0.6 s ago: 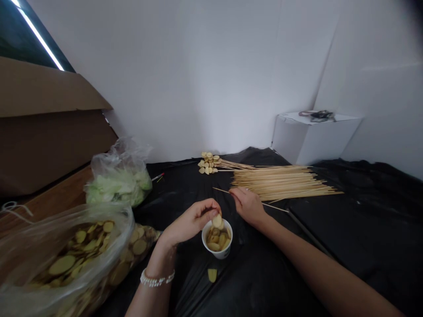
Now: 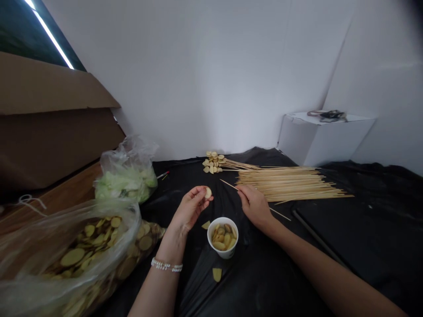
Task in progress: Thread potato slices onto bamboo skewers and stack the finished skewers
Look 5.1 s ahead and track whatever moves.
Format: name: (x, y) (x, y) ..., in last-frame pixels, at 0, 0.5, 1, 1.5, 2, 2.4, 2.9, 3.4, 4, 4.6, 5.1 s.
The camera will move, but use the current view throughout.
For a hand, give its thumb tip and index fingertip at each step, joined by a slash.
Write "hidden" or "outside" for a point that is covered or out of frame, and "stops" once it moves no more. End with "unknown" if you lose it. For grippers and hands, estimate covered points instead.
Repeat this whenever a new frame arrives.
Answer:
bamboo skewer: (254, 200) (249, 203) (250, 203) (250, 205) (250, 206) (251, 209) (249, 210) (248, 212) (249, 217) (251, 217) (252, 216)
round potato slice: (208, 192) (205, 192) (206, 192) (206, 193) (205, 193) (207, 195) (206, 193) (206, 193) (209, 195) (212, 196) (215, 196)
left hand: (208, 191)/(208, 190) (204, 191)/(204, 187) (204, 191)/(203, 188) (204, 191)/(204, 186) (206, 191)/(205, 186) (209, 192)/(207, 187) (203, 188)/(210, 198) (204, 187)/(206, 202) (208, 189)/(209, 203) (211, 191)/(212, 203) (214, 191)/(215, 204)
right hand: (240, 193)/(234, 189) (235, 200)/(227, 194) (234, 201)/(227, 196) (233, 203)/(226, 197) (233, 203)/(226, 197) (233, 205)/(226, 201) (231, 204)/(226, 202) (229, 206)/(226, 208) (230, 207)/(228, 212) stops

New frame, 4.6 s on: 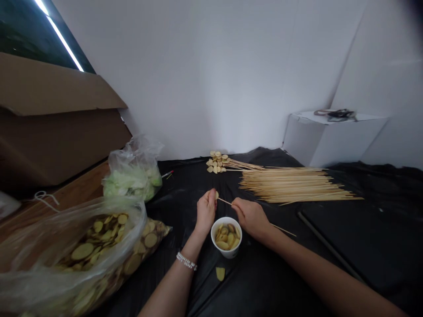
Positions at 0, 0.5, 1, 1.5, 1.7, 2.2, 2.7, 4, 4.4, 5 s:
left hand: (215, 189)/(216, 202) (218, 190)/(219, 203) (220, 191)/(221, 196) (220, 193)/(220, 192) (219, 192)/(219, 192) (218, 192)/(220, 192) (218, 192)/(218, 192) (212, 192)/(211, 188) stops

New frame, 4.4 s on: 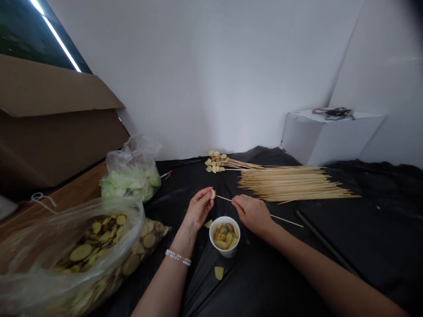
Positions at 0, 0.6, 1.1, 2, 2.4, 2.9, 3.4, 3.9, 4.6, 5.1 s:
bamboo skewer: (258, 210) (258, 212) (255, 211) (259, 214) (260, 215) (261, 217) (259, 218) (254, 214) stops
left hand: (213, 193)/(212, 188) (215, 193)/(212, 188) (213, 191)/(213, 192) (218, 193)/(218, 195) (219, 194)/(219, 196) (221, 195)/(220, 197) (220, 193)/(221, 196) (214, 192)/(215, 193) (217, 193)/(218, 195) (214, 193)/(217, 192)

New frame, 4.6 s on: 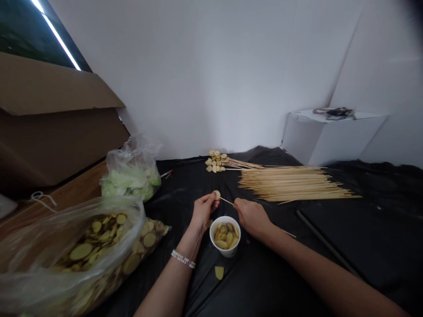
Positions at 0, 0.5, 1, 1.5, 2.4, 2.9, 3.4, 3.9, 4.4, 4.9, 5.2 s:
bamboo skewer: (255, 216) (252, 216) (252, 216) (253, 216) (252, 215) (249, 215) (248, 213) (246, 211) (246, 210) (246, 205) (246, 206)
round potato slice: (216, 195) (216, 195) (215, 196) (216, 195) (218, 196) (220, 197) (214, 194) (220, 196) (224, 197) (226, 193) (226, 193)
left hand: (218, 192)/(218, 195) (214, 192)/(218, 191) (215, 194)/(217, 193) (216, 193)/(219, 194) (218, 194)/(221, 194) (220, 194)/(223, 195) (213, 192)/(217, 192) (219, 193)/(223, 195) (219, 192)/(225, 196) (225, 222)/(224, 220) (224, 240)/(229, 233)

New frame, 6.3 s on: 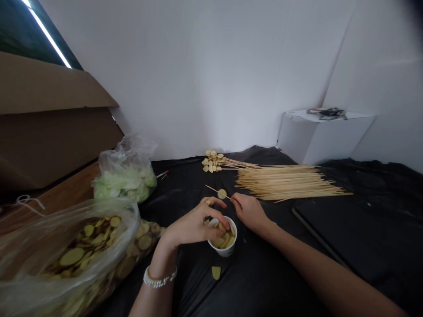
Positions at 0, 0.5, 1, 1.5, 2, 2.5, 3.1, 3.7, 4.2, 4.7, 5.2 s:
round potato slice: (221, 194) (221, 194) (224, 192) (221, 192) (216, 197) stops
round potato slice: hidden hidden (208, 192) (199, 192) (192, 192) (194, 191) stops
left hand: (223, 236)/(230, 231) (229, 240)/(229, 233) (208, 192)/(209, 185) (199, 189)/(203, 184) (192, 190)/(192, 186) (193, 189)/(194, 185) (196, 189)/(196, 186) (196, 190)/(198, 188) (190, 187)/(191, 185) (190, 188)/(191, 186) (194, 190)/(194, 185)
right hand: (232, 200)/(232, 205) (232, 200)/(232, 206) (235, 199)/(231, 202) (233, 200)/(230, 202) (229, 204)/(225, 206) (228, 205)/(224, 209) (229, 205)/(225, 209) (228, 206)/(225, 209) (229, 204)/(225, 206) stops

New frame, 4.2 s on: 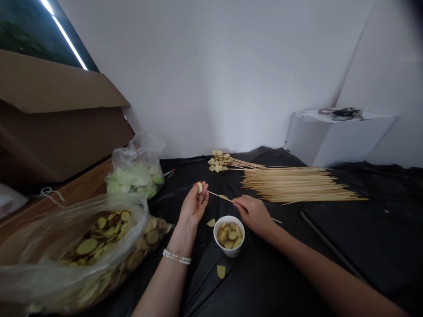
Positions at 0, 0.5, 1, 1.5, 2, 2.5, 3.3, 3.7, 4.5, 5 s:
left hand: (197, 185)/(199, 184) (197, 186)/(198, 184) (201, 188)/(201, 184) (203, 187)/(205, 186) (201, 185)/(202, 187) (204, 187)/(204, 182) (202, 188)/(201, 185) (203, 187)/(201, 185) (204, 187)/(204, 187) (207, 188)/(207, 188)

